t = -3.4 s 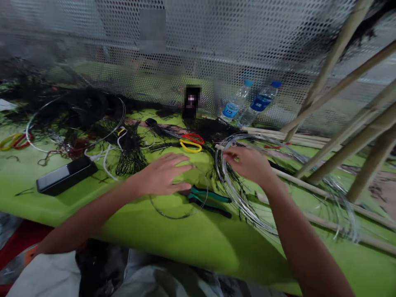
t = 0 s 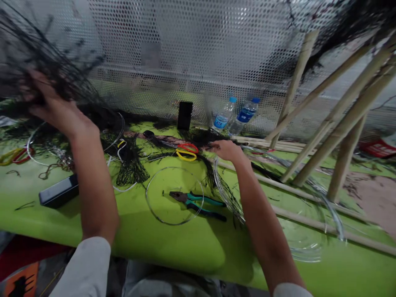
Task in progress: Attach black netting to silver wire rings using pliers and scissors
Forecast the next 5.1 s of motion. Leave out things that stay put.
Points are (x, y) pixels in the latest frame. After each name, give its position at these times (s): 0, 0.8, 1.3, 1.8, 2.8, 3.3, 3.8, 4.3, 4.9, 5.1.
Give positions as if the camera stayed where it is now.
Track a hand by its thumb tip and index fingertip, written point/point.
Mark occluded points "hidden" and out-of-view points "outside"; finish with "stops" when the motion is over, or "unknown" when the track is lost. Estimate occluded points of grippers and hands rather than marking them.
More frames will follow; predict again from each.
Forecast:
small black netting bundle: (203, 138) (213, 111) (213, 96) (126, 94) hidden hidden hidden hidden hidden hidden
black netting piece: hidden hidden (198, 135) (198, 138) (195, 89) (228, 95) (208, 101) hidden hidden hidden
wide black netting piece: hidden hidden hidden hidden hidden hidden hidden hidden (154, 126) (179, 126)
left hand: (34, 70)/(33, 65) (147, 130)/(136, 116) (162, 124)/(150, 105) (132, 111)/(117, 91) (170, 107)/(166, 104) (141, 104)/(136, 101) (137, 98)/(139, 95) (161, 135)/(157, 124) (153, 120)/(149, 117) (182, 127)/(180, 121)
right hand: (210, 148)/(211, 143) (219, 104)/(219, 105) (214, 92)/(215, 95) (198, 134)/(202, 131) (216, 89)/(221, 83) (259, 91)/(264, 88) (257, 92)/(259, 85) (200, 129)/(204, 121) (181, 135)/(182, 133) (181, 122)/(180, 124)

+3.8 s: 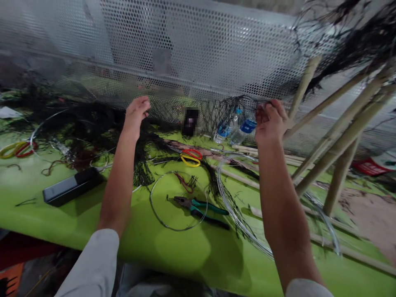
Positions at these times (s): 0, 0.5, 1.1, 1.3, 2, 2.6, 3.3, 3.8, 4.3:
wide black netting piece: hidden hidden (162, 130) (186, 132) (196, 129) (194, 115) (201, 118) (211, 105) (209, 107)
left hand: (151, 102)/(152, 100) (170, 140)/(166, 129) (162, 125)/(158, 121) (191, 134)/(188, 128) (201, 116)/(197, 114) (190, 108)/(198, 106) (195, 108)/(202, 105) (170, 104)/(164, 106) (120, 85)/(116, 100)
right hand: (266, 107)/(267, 101) (207, 137)/(211, 129) (187, 140)/(188, 138) (189, 128)/(187, 130) (213, 130)/(208, 125) (208, 137)/(211, 117) (209, 138)/(215, 116) (260, 121)/(258, 122) (293, 123)/(277, 126)

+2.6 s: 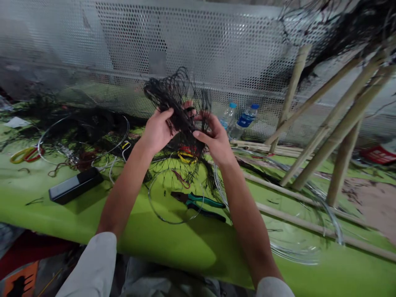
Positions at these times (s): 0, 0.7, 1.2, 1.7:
wide black netting piece: (181, 111) (185, 113) (195, 100) (194, 102)
left hand: (176, 104)/(184, 102) (178, 104)/(185, 101) (156, 101)/(151, 105) (108, 88)/(107, 102)
right hand: (195, 130)/(198, 113) (193, 132)/(199, 110) (244, 112)/(243, 114) (277, 112)/(265, 117)

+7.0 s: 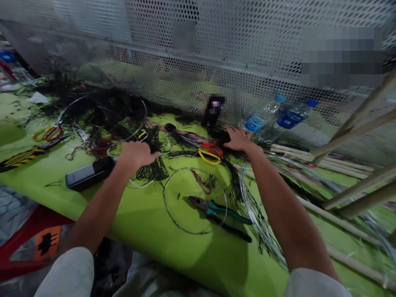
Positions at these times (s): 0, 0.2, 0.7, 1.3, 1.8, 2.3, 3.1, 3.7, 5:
long black netting bundle: (150, 163) (153, 157) (202, 100) (181, 108) (274, 123) (246, 133) (241, 110) (249, 113) (210, 148)
left hand: (161, 152)/(150, 151) (162, 151)/(157, 148) (187, 123)/(190, 127) (193, 74)/(195, 95) (272, 159)/(253, 152) (213, 106)/(207, 104) (149, 83)/(151, 82) (128, 72)/(123, 91) (140, 65)/(136, 50)

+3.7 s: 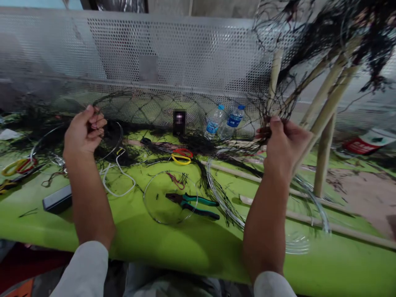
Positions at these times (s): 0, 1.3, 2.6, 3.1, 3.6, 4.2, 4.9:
long black netting bundle: (183, 120) (160, 145) (182, 162) (163, 178) (147, 165) (145, 168) (158, 176)
scissors with red and yellow handles: (174, 153) (174, 153) hidden (176, 155) (174, 154) (178, 141) (201, 141)
left hand: (96, 105)/(95, 117) (104, 100)/(100, 92) (195, 147)/(190, 147) (174, 134)/(178, 135) (149, 119)/(153, 116) (142, 116)/(145, 111) (168, 135)/(166, 131)
right hand: (271, 116)/(265, 121) (190, 146)/(189, 147) (187, 148)/(195, 144) (180, 148)/(181, 147) (176, 158)/(178, 153) (176, 148)/(178, 144) (199, 163)/(185, 156)

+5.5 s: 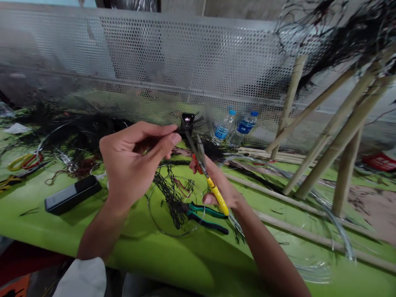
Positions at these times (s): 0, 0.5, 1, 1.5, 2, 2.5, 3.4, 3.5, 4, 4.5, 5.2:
long black netting bundle: (168, 181) (173, 184) (175, 184) (175, 184) (175, 185) (178, 187) (187, 196) (187, 196) (185, 198) (175, 188) (175, 190)
scissors with red and yellow handles: (201, 162) (202, 165) (199, 162) (200, 162) (200, 163) (219, 142) (282, 144) (286, 145) (302, 146) (229, 148) (204, 161)
left hand: (178, 131)/(178, 128) (185, 138)/(189, 135) (189, 142)/(191, 140) (186, 139)/(190, 139) (186, 139)/(190, 141) (193, 137)/(192, 136) (216, 171)/(208, 164) (212, 171)/(204, 166) (213, 168)/(210, 170) (191, 140)/(191, 144) (188, 142)/(192, 144)
right hand: (206, 204)/(188, 163) (204, 202)/(186, 165) (193, 189)/(200, 182) (191, 189)/(196, 181) (195, 181)/(202, 187) (191, 166)/(202, 171) (208, 162)/(229, 163) (210, 162)/(230, 164) (217, 158)/(237, 164) (222, 175)/(212, 163) (198, 183)/(205, 176)

